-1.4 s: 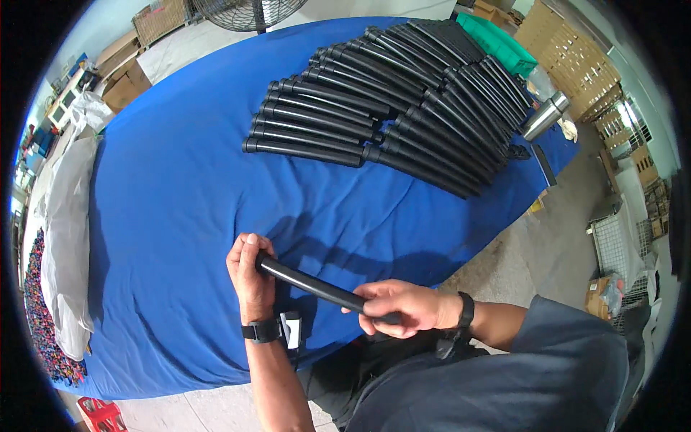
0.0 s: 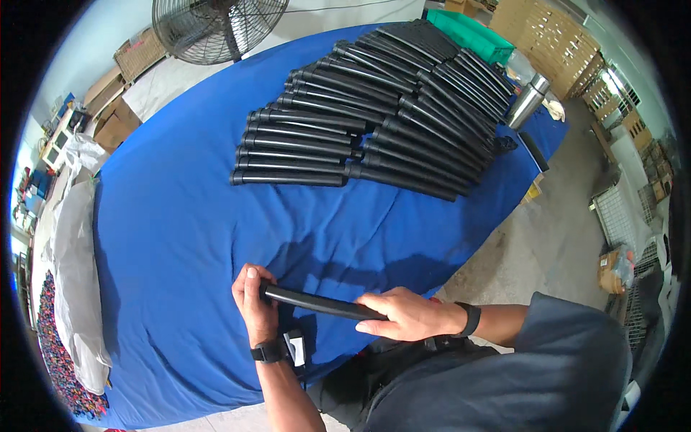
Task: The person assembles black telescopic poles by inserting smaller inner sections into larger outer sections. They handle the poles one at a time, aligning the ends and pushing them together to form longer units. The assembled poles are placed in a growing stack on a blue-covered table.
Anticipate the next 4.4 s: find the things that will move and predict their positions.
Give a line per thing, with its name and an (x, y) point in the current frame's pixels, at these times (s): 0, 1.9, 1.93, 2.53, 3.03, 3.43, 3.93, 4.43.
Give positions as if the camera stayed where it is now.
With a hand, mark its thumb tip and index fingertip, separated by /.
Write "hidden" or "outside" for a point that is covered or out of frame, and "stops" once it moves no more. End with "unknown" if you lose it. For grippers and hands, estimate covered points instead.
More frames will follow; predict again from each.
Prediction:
black telescopic pole: (322, 305) (283, 156) (284, 155) (281, 152) (280, 152) (283, 153) (289, 153) (289, 153)
left hand: (250, 266)/(269, 279) (240, 260)/(266, 253) (241, 259)/(267, 252) (248, 258)/(269, 255) (254, 257)/(269, 255) (254, 257)/(266, 257) (250, 261)/(261, 260) (272, 271)/(274, 270)
right hand: (362, 328)/(357, 317) (312, 173)/(318, 159) (310, 169)/(316, 156) (311, 160)/(310, 146) (316, 158)/(314, 150) (320, 157)/(316, 152) (331, 244)/(334, 228) (390, 280)/(394, 258)

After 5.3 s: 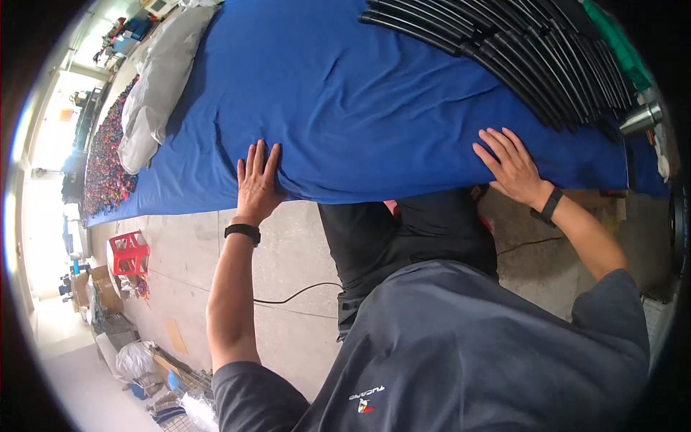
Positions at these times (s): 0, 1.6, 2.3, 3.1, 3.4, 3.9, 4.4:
right hand: (492, 180)/(476, 146) (479, 181)/(474, 139) (476, 179)/(475, 136) (468, 183)/(469, 138) (469, 186)/(467, 138) (467, 184)/(468, 140) (575, 139)/(580, 137)

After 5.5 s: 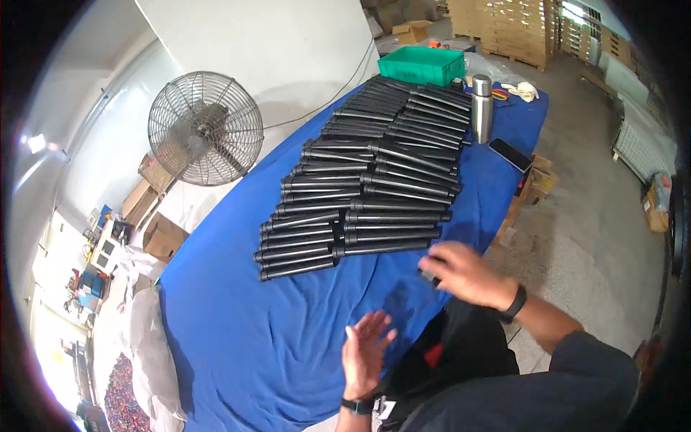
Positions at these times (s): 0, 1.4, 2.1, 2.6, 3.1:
bunch of flat black plastic pieces: (431, 276) (355, 306) (367, 295) (358, 296) (366, 297)
small black plastic piece: hidden hidden (347, 310) (340, 310) (332, 310)
left hand: (346, 328)/(371, 314) (361, 314)/(353, 302) (356, 307)/(351, 299) (345, 308)/(350, 300) (340, 311)/(338, 298)
right hand: (441, 285)/(425, 263) (361, 308)/(361, 297) (384, 286)/(382, 272) (381, 292)/(358, 271) (385, 297)/(367, 277)

